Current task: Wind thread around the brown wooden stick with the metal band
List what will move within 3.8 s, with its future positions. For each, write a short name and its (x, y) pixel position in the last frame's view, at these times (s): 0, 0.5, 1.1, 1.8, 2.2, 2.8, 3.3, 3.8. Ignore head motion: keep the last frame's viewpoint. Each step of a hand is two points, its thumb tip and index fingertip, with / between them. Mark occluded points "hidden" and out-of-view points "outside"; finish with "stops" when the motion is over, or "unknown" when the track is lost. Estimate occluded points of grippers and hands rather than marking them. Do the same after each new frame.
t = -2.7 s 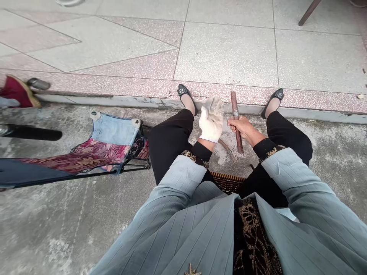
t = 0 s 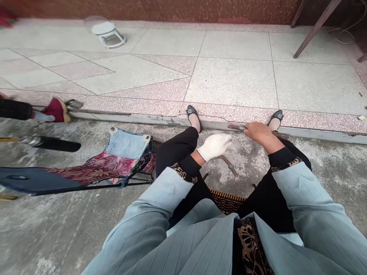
brown wooden stick with metal band: (248, 129) (247, 146) (242, 127) (243, 128) (245, 129) (243, 128) (244, 130) (252, 122)
left hand: (231, 142)/(230, 144) (232, 142)/(233, 142) (235, 134)/(234, 139) (234, 134)/(233, 138) (234, 133)/(237, 136) (234, 131)/(235, 134) (231, 133)/(231, 136) (233, 135)/(234, 138)
right hand: (244, 132)/(247, 133) (249, 150)/(246, 153) (234, 131)/(235, 131) (235, 128)/(240, 129) (237, 128)/(243, 128) (234, 128)/(238, 127) (233, 130)/(240, 129) (247, 118)/(247, 116)

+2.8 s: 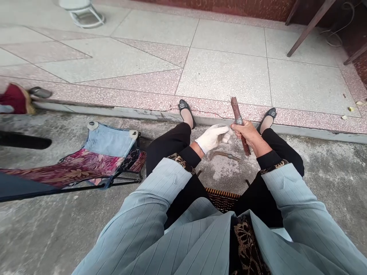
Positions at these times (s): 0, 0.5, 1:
brown wooden stick with metal band: (240, 126) (240, 128) (248, 119)
right hand: (230, 125)/(234, 125) (230, 127)/(236, 127) (243, 115)/(243, 113)

